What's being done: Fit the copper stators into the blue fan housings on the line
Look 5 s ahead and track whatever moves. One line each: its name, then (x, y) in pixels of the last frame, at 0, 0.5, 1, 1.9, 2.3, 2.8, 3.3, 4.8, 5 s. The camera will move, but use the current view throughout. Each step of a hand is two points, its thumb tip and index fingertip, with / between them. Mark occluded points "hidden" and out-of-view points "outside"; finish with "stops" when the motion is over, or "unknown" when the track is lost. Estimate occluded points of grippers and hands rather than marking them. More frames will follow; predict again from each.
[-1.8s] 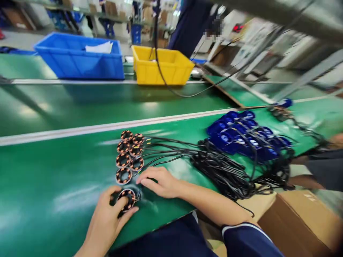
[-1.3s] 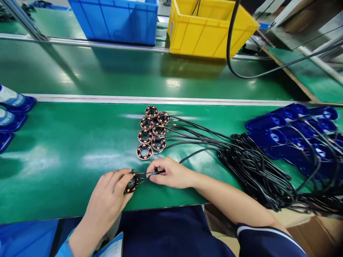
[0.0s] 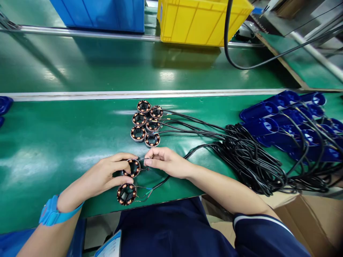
copper stator: (132, 168) (130, 171) (126, 182) stops
copper stator: (138, 133) (138, 133) (138, 133) (134, 153) (136, 158) (132, 159) (130, 151) (129, 162) (129, 162)
copper stator: (152, 140) (152, 140) (152, 140) (152, 140) (152, 140) (152, 140) (143, 139) (128, 142) (130, 143)
left hand: (130, 179)/(128, 177) (133, 170)/(137, 164) (138, 146)/(137, 138) (134, 165)/(135, 162) (135, 172)/(136, 168) (135, 160)/(141, 150) (135, 158)/(137, 135) (127, 149)/(125, 151) (131, 150)/(128, 154)
right hand: (143, 164)/(147, 165) (159, 156)/(153, 159) (161, 142)/(160, 139) (148, 147)/(146, 149) (144, 159)/(147, 157) (157, 130)/(150, 130) (152, 142)/(144, 130) (142, 142)/(141, 144) (143, 139)/(143, 140)

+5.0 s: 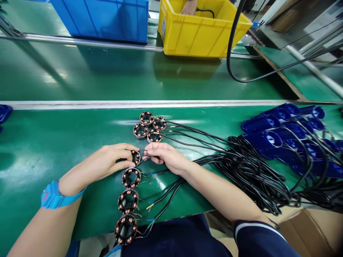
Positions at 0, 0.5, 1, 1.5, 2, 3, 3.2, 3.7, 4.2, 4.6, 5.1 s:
copper stator: (140, 130) (140, 130) (136, 135) (132, 137) (131, 138) (130, 143) stops
copper stator: (154, 136) (154, 136) (154, 136) (154, 136) (154, 136) (145, 133) (145, 134) (142, 134) stops
copper stator: (146, 118) (146, 118) (146, 118) (146, 118) (146, 118) (146, 118) (146, 118) (148, 112) (146, 108) stops
copper stator: (159, 124) (159, 124) (159, 124) (159, 124) (159, 124) (159, 124) (159, 124) (159, 124) (159, 124) (159, 124) (145, 119)
left hand: (134, 164)/(131, 167) (132, 161)/(132, 158) (137, 143)/(135, 140) (129, 143)/(129, 145) (132, 145)/(128, 143) (145, 138)/(142, 136) (145, 139)/(142, 137) (147, 116)/(148, 113) (148, 114)/(146, 112) (150, 117)/(154, 117) (143, 122)/(141, 122)
right hand: (146, 153)/(146, 153) (154, 155)/(153, 153) (159, 149)/(160, 146) (147, 141)/(143, 142) (154, 138)/(148, 139) (158, 134)/(153, 139) (162, 129)/(158, 137) (167, 111)/(164, 114) (161, 104)/(160, 108) (171, 113)/(170, 113) (162, 120)/(156, 124)

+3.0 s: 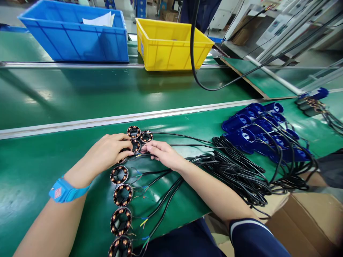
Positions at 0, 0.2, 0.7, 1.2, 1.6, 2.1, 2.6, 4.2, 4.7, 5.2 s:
copper stator: (134, 132) (134, 132) (135, 126) (133, 122) stops
copper stator: (146, 136) (146, 136) (146, 136) (146, 136) (146, 136) (133, 133) (134, 133) (129, 133) stops
left hand: (134, 152)/(132, 150) (134, 153)/(132, 151) (134, 130)/(135, 126) (135, 128)/(134, 126) (137, 131)/(141, 130) (131, 136)/(129, 136) (133, 136)/(132, 137) outside unknown
right hand: (146, 147)/(142, 151) (149, 141)/(146, 149) (152, 123)/(150, 126) (146, 117)/(146, 121) (156, 125)/(155, 125) (149, 132)/(144, 136) (145, 129)/(147, 132) (229, 117)/(228, 115) (199, 120)/(194, 121) (145, 129)/(143, 116)

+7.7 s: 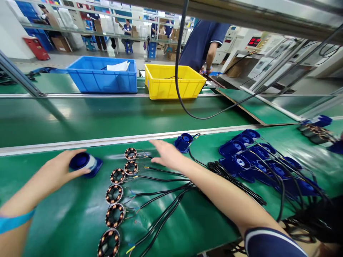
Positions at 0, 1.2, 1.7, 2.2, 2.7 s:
copper stator: (131, 168) (131, 168) (131, 168) (131, 167) (141, 148)
copper stator: (131, 153) (145, 148) (165, 147) (169, 138) (169, 138)
blue fan housing: (86, 165) (143, 153) (164, 151) (168, 143) (168, 143)
blue fan housing: outside outside outside (66, 171) (138, 163)
left hand: (96, 162)/(89, 150) (134, 159)/(132, 138) unknown
right hand: (153, 160)/(150, 140) (142, 156)/(148, 144) (164, 152)/(169, 141) (128, 178)/(130, 164) (138, 157)/(142, 143)

